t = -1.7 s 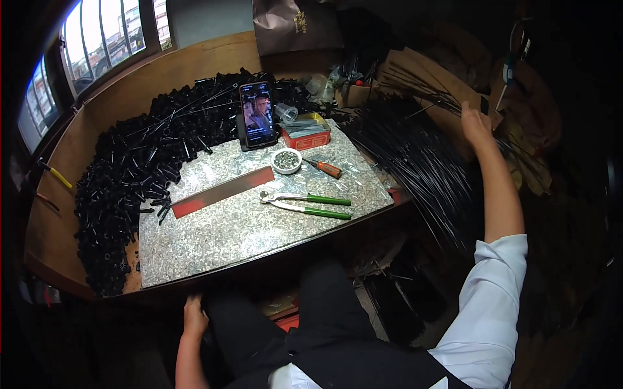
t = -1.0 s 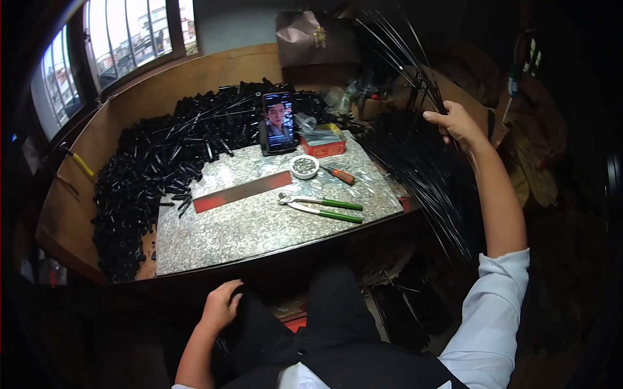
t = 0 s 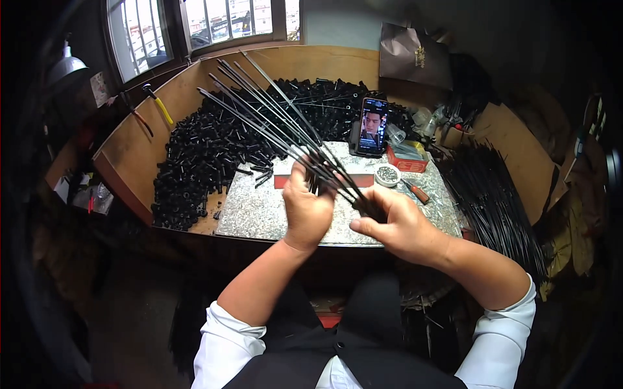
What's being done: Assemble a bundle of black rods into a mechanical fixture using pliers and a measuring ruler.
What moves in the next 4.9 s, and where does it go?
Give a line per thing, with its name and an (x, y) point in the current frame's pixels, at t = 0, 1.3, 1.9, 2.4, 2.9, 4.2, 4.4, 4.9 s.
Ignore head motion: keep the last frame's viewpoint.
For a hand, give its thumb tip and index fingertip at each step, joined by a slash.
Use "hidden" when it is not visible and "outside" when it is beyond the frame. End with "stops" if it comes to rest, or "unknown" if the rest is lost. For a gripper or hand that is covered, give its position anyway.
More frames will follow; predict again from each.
bundle of black umbrella ribs: (326, 175) (321, 188) (298, 183) (300, 175) (300, 164) (318, 232) (319, 233) (324, 225)
left hand: (339, 177)/(316, 154) (336, 185)/(340, 168) (323, 173)/(327, 162) (321, 166)/(323, 156) (326, 159)/(328, 147) (318, 271)/(336, 235) (327, 269)/(336, 225) (333, 259)/(334, 220)
right hand: (355, 223)/(359, 212) (348, 195)/(346, 211) (467, 95)/(461, 100) (469, 190)/(471, 193) (351, 253)/(333, 255) (328, 272)/(324, 266) (327, 271)/(322, 262) (336, 274)/(337, 264)

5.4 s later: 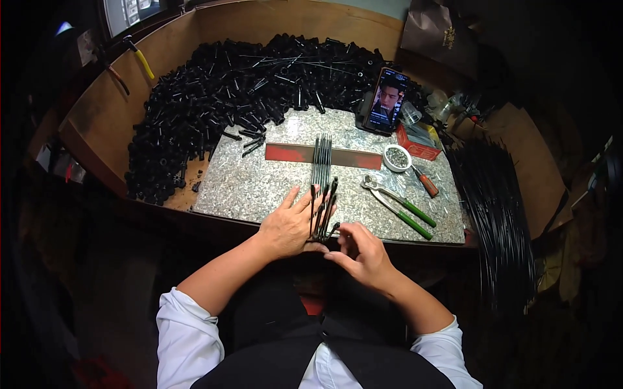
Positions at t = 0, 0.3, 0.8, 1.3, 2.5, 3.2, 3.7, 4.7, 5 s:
right hand: (330, 255)/(337, 234) (322, 244)/(319, 235) (333, 245)/(327, 228) (328, 248)/(321, 235) (427, 144)/(426, 139) (429, 136)/(427, 133) (361, 151)/(351, 143) (354, 149)/(343, 141) (355, 148)/(342, 141)

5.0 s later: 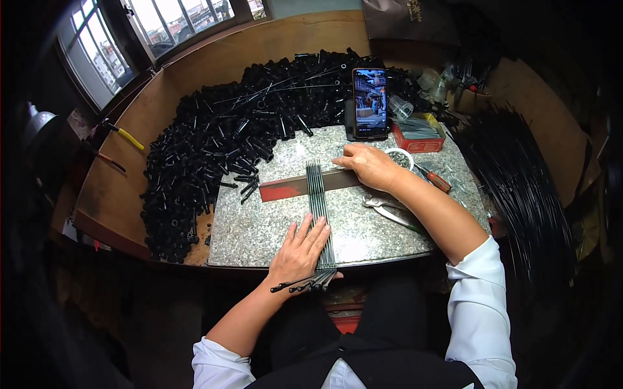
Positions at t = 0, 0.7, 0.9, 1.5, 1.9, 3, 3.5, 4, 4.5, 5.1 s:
right hand: (350, 165)/(335, 161) (344, 163)/(345, 164) (342, 162)/(342, 163) (338, 160)/(337, 154) (429, 124)/(429, 123) (361, 157)/(351, 152) (357, 162)/(352, 160) stops

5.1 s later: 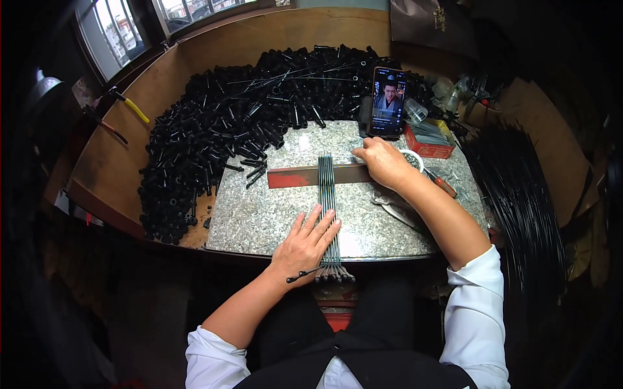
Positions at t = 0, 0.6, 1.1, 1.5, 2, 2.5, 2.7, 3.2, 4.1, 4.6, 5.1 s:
bundle of black umbrella ribs: (329, 222) (329, 221) (329, 221) (330, 221) (329, 222) (329, 222) (329, 223) (326, 230) (327, 266) stops
thin metal wire: (348, 156) (342, 156) (336, 156) (332, 155) hidden hidden hidden hidden hidden hidden hidden
thin metal wire: hidden hidden hidden hidden hidden hidden hidden (406, 190) (369, 265) (364, 258) (368, 262)
right hand: (366, 159)/(359, 156) (360, 156)/(350, 151) (352, 156)/(344, 152) (352, 155)/(337, 148) (440, 135)/(436, 135) (441, 136)/(439, 135) (445, 132)/(443, 130) (420, 201)/(414, 189) (420, 277)/(383, 263) (416, 266)/(385, 257) (414, 268)/(388, 259)

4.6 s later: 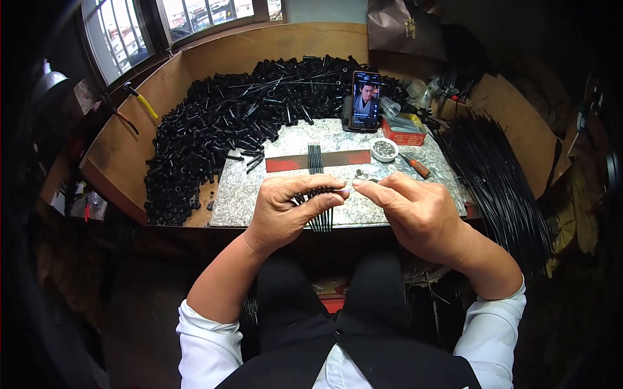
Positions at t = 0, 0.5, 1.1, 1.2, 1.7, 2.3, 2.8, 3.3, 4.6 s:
bundle of black umbrella ribs: (319, 202) (320, 204) (323, 204) (322, 204) (323, 205) (338, 167) (276, 178) (308, 234) (345, 235)
thin metal wire: (349, 190) (351, 191) (352, 195) (349, 197) (304, 203) hidden hidden hidden hidden
left hand: (336, 198)/(341, 184) (345, 205)/(350, 189) (353, 217)/(358, 195) (354, 219)/(356, 196) (349, 232)/(348, 215) (338, 225)/(339, 193) (298, 174)/(299, 176) (289, 222)/(298, 218) (307, 230)/(306, 200)
right hand: (390, 199)/(363, 183) (388, 198)/(365, 182) (392, 194)/(375, 184) (390, 198)/(370, 186) (334, 216)/(327, 193) (351, 80)/(350, 66) (351, 125)/(357, 74) (349, 224)/(328, 225) (330, 264)/(330, 253)

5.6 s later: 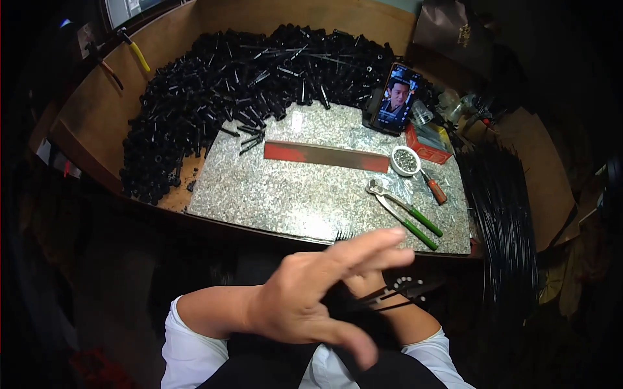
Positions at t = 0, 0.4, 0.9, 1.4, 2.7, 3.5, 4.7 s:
bundle of black umbrella ribs: (352, 297) (324, 295) (324, 294) (325, 290) stops
black plastic umbrella runner: hidden hidden hidden hidden (309, 209) (322, 212) (327, 214)
left hand: (360, 350)/(384, 227) (318, 239)/(318, 212) (332, 238)/(334, 219) (202, 151)/(202, 145) (302, 205)/(311, 188) (315, 211)/(324, 192) (319, 213)/(331, 195)
right hand: (327, 266)/(323, 260) (324, 267)/(322, 264) (329, 264)/(326, 264) (327, 257)/(322, 260) (330, 256)/(325, 262) (328, 254)/(320, 259) (326, 253)/(321, 257)

